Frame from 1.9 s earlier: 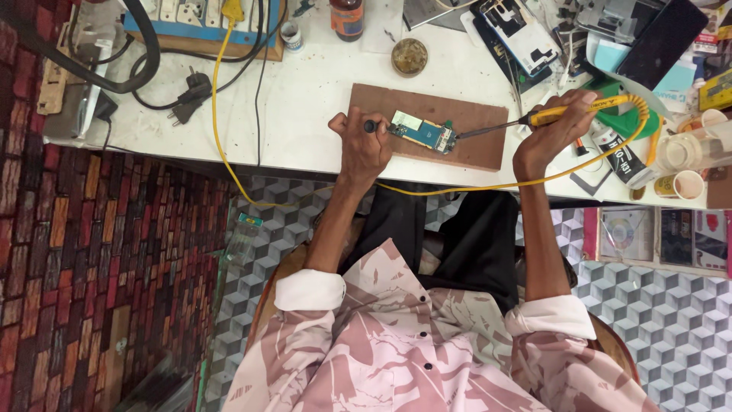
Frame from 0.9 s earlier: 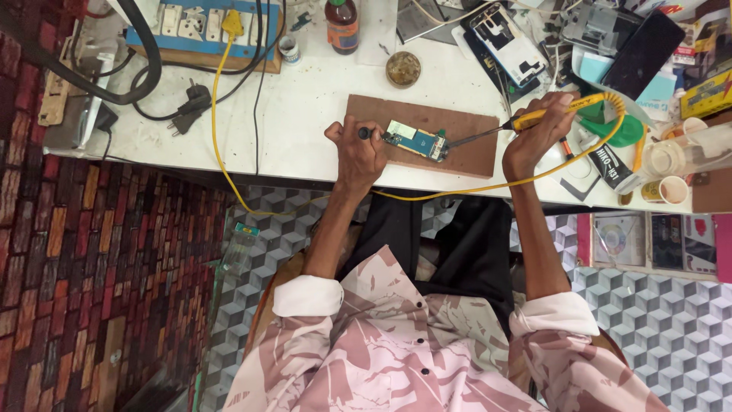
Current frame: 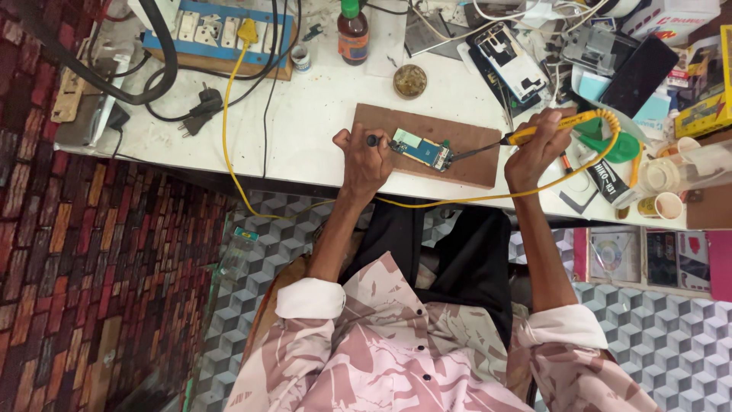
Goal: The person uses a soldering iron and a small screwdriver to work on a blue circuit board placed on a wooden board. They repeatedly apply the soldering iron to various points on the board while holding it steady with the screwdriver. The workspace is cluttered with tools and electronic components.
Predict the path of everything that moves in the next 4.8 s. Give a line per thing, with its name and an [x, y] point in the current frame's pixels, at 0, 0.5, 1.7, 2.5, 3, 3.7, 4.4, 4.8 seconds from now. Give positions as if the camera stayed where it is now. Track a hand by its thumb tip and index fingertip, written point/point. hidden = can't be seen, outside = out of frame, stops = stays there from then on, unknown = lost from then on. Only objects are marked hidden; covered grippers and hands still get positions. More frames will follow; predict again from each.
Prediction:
yellow soldering iron: [518, 136] [511, 145] [488, 178] [484, 144] [549, 166] [527, 169] [534, 164] [531, 159]
right hand: [558, 114]/[543, 118] [531, 129]/[526, 135] [492, 174]/[501, 177] [482, 140]/[494, 137] [602, 169]/[570, 165] [568, 165]/[549, 167] [583, 160]/[561, 165] [579, 150]/[562, 154]

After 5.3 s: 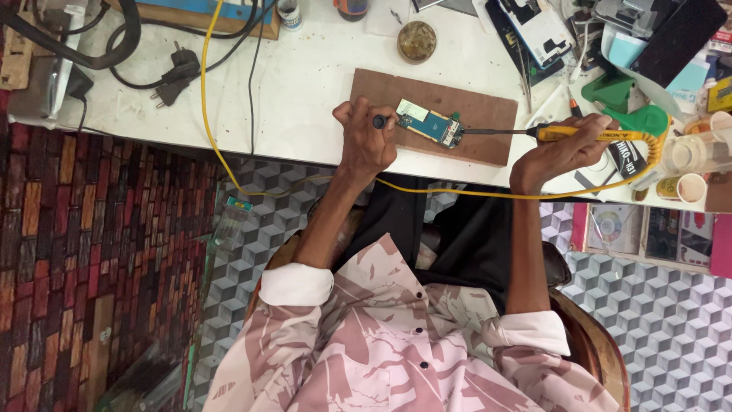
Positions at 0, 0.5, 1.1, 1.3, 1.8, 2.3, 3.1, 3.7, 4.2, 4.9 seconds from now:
yellow soldering iron: [548, 133] [545, 133] [541, 128] [533, 130] [509, 129] [514, 125] [540, 159] stops
right hand: [603, 122]/[584, 126] [602, 122]/[581, 125] [593, 109]/[571, 118] [582, 113]/[560, 121] [523, 112]/[524, 122] [522, 113]/[531, 118] [587, 163]/[562, 159] stops

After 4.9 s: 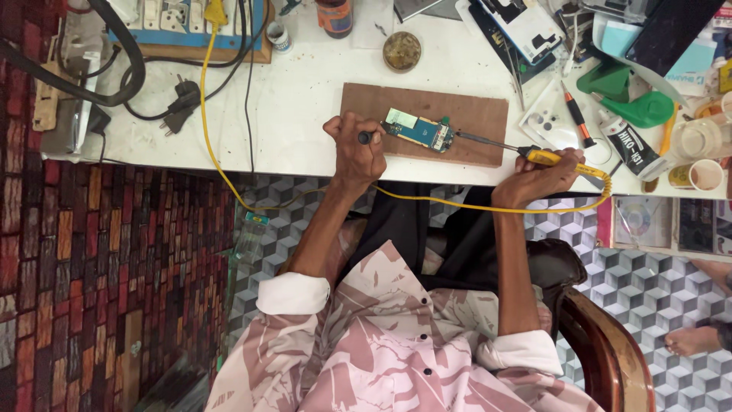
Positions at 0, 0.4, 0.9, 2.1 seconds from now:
right hand: [583, 155]/[561, 155] [586, 149]/[561, 148] [587, 148]/[562, 147] [594, 144]/[574, 138]

